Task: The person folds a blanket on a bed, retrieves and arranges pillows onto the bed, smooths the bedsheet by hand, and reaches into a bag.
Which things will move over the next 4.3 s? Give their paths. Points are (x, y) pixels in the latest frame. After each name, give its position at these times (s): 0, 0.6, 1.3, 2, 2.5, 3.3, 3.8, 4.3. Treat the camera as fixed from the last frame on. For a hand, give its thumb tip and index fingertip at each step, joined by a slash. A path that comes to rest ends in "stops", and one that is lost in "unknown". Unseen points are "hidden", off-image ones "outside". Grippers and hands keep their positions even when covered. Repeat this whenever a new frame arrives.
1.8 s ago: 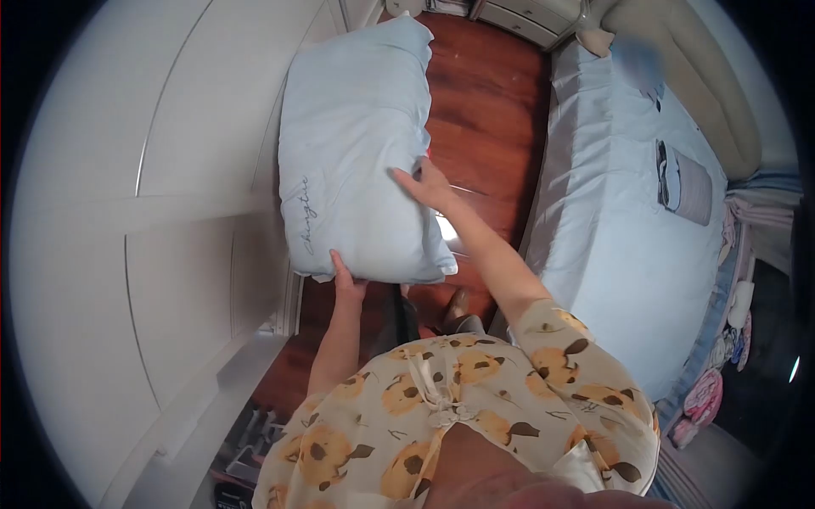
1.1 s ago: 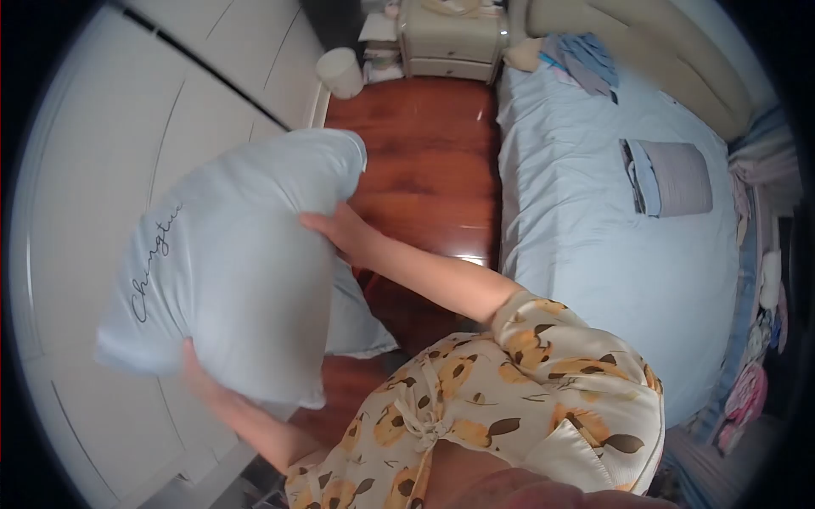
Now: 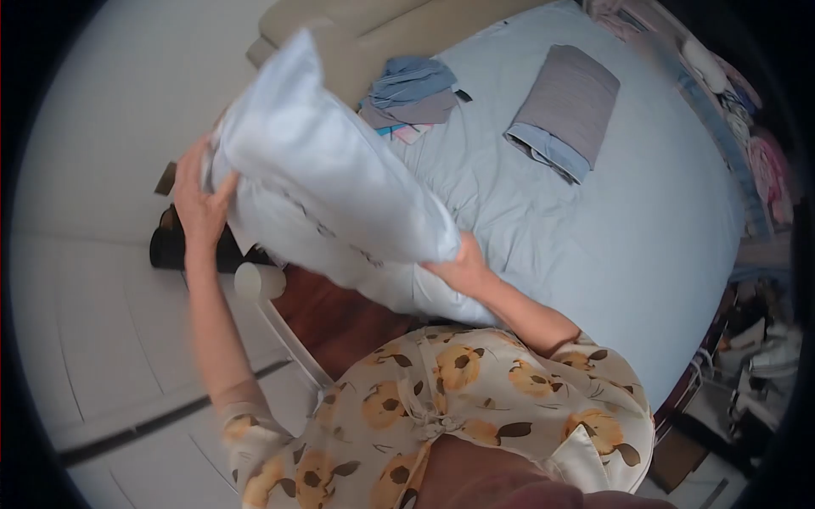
light blue pillow with embroidered lettering: (331, 191) (502, 102) (465, 54) (501, 80) stops
light blue pillow with white trim: (434, 502) (434, 502) (434, 502) (434, 502) (434, 502) (411, 480) (419, 491) (508, 446)
left hand: (240, 175)/(217, 144) (404, 170)/(430, 175) (433, 87)/(439, 67) (441, 186)/(457, 177) (468, 326)/(490, 328) (414, 453)/(430, 440) (427, 482)/(432, 478) (526, 391)/(519, 386)
right hand: (422, 259)/(419, 239) (523, 71)/(526, 66) (456, 96)/(468, 81) (473, 196)/(486, 196) (420, 409)/(422, 414) (327, 430)/(331, 417) (329, 458)/(326, 446) (417, 461)/(418, 461)

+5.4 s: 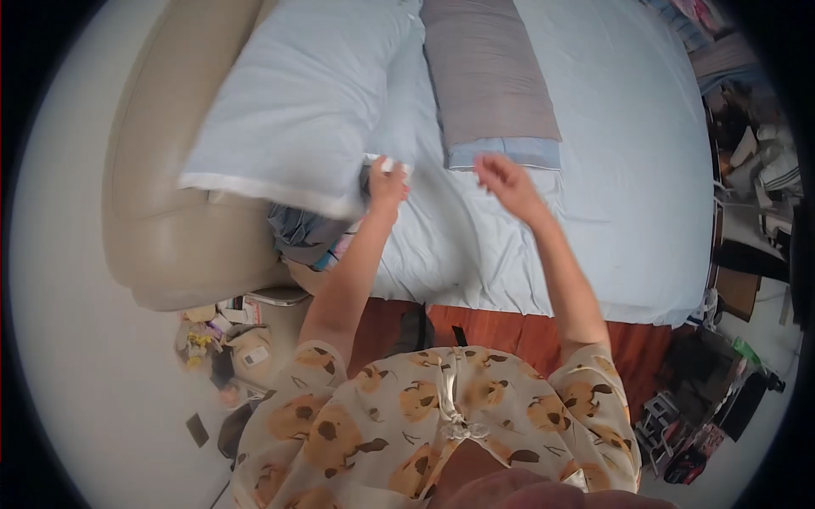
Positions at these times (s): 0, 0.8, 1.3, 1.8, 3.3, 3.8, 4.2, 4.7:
light blue pillow with white trim: (306, 102) (418, 88) stops
folded gray and blue blanket: (490, 79) (494, 117) (497, 176) (494, 194) (512, 236) (479, 141) (321, 89) (352, 70)
left hand: (392, 162)/(385, 163) (442, 150)/(428, 154) (454, 217)/(455, 221) (432, 233)/(407, 225) (466, 308)/(475, 297) (317, 87)/(333, 74) (209, 62)/(212, 68) (331, 185)/(306, 166)
right hand: (481, 172)/(477, 164) (544, 129)/(536, 133) (521, 270)/(518, 265) (529, 222)/(536, 219) (558, 267)/(534, 260) (644, 78)/(593, 51) outside (401, 173)/(411, 150)

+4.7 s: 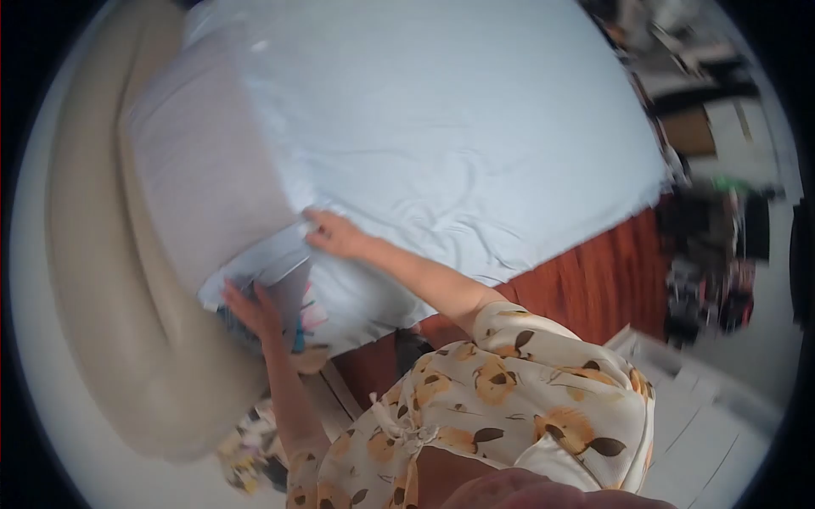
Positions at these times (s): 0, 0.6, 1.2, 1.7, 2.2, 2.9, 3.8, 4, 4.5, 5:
left hand: (258, 283)/(227, 280) (555, 288)/(553, 271) (641, 259)/(638, 251) (602, 192)/(595, 173) (589, 175)/(580, 165) (574, 165)/(561, 159) (402, 261)/(379, 284) (399, 363)/(393, 386) (367, 326)/(366, 335) (458, 219)/(438, 228)
right hand: (309, 238)/(307, 210) (584, 292)/(574, 291) (649, 298)/(643, 296) (647, 190)/(649, 179) (641, 155)/(644, 147) (640, 134)/(640, 126) (545, 151)/(539, 138) stops

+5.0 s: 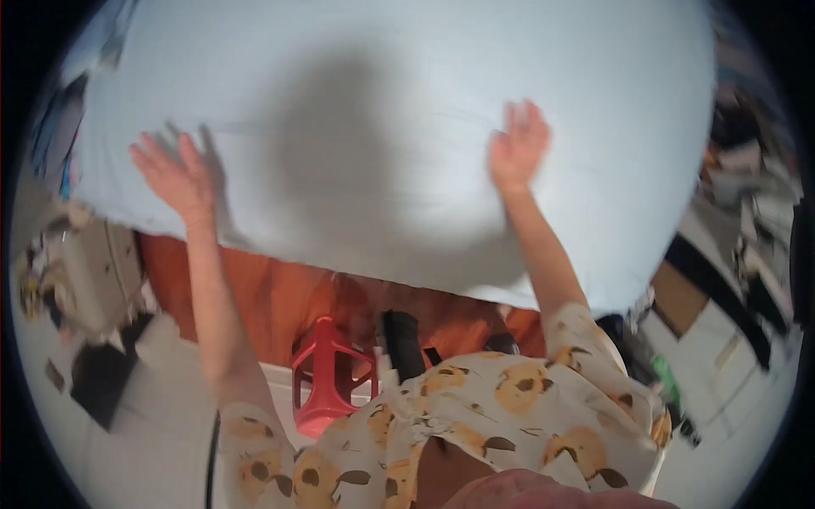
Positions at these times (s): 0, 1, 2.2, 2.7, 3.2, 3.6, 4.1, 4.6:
left hand: (192, 132)/(145, 135) (589, 299)/(593, 279) (637, 291)/(641, 265) unknown
right hand: (497, 135)/(509, 105) (635, 305)/(640, 303) (647, 311)/(645, 309) (674, 271)/(673, 266) (707, 216)/(703, 212) (732, 177)/(727, 176) (746, 127)/(740, 128) (719, 46)/(718, 51)

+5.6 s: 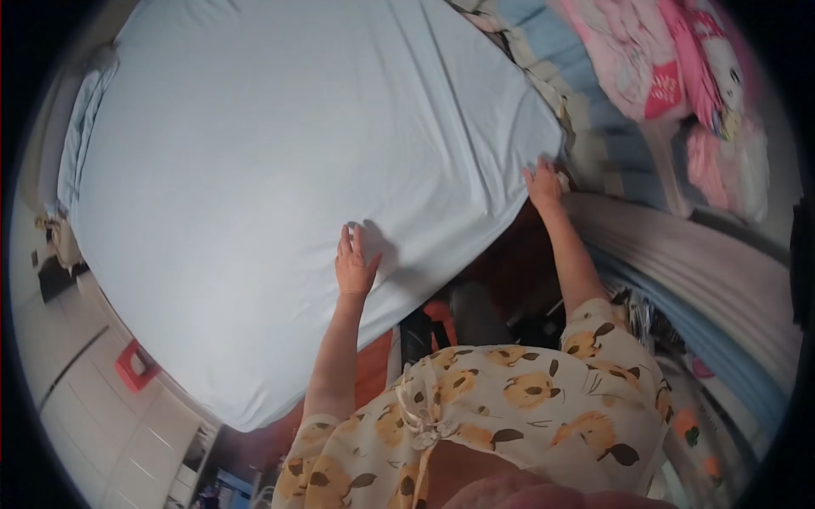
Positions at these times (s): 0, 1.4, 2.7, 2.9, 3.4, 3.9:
left hand: (377, 253)/(357, 228) (436, 232)/(402, 204) (347, 359)/(329, 352) (354, 389)/(345, 386) (336, 408)/(327, 409) (274, 420)/(264, 421)
right hand: (524, 168)/(541, 163) (551, 100)/(554, 97) (388, 326)/(362, 311) (372, 348)/(356, 336) (277, 347)/(262, 341) (260, 389)/(237, 382)

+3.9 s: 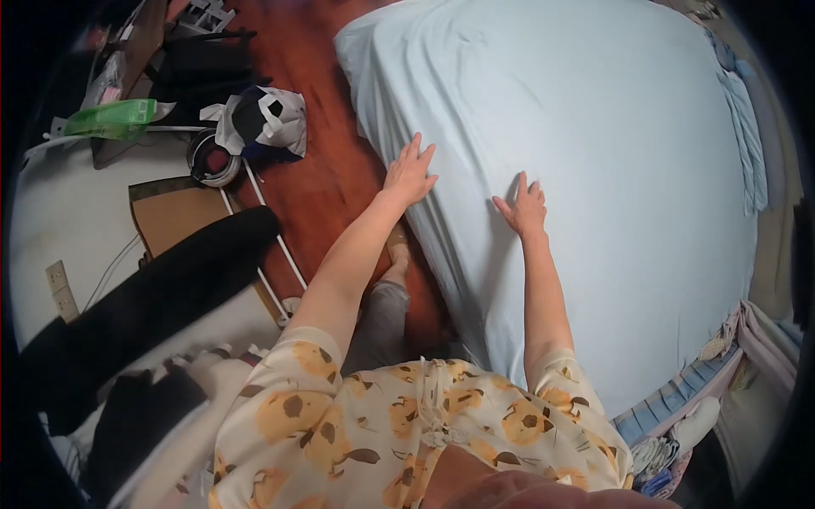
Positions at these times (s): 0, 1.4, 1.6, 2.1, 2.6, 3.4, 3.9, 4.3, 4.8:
white and blue tote bag: (265, 123) (265, 123) (265, 123) (259, 124) (262, 122) (241, 111) (238, 105) (235, 104) (252, 111)
left hand: (432, 177)/(429, 145) (257, 123)/(248, 119) (258, 127)/(246, 124) (283, 118)/(282, 116) (234, 120)/(223, 117) (236, 112)/(241, 124) (230, 104)/(235, 106) (263, 94)/(237, 106) (277, 122)/(262, 113)
right hand: (499, 203)/(526, 174) (391, 87)/(414, 81) (368, 34)/(378, 12) (382, 72)/(404, 65) (386, 73)/(401, 67) (388, 74)/(405, 67) (385, 72)/(399, 66) (377, 71)/(393, 65) (387, 72)/(402, 65)

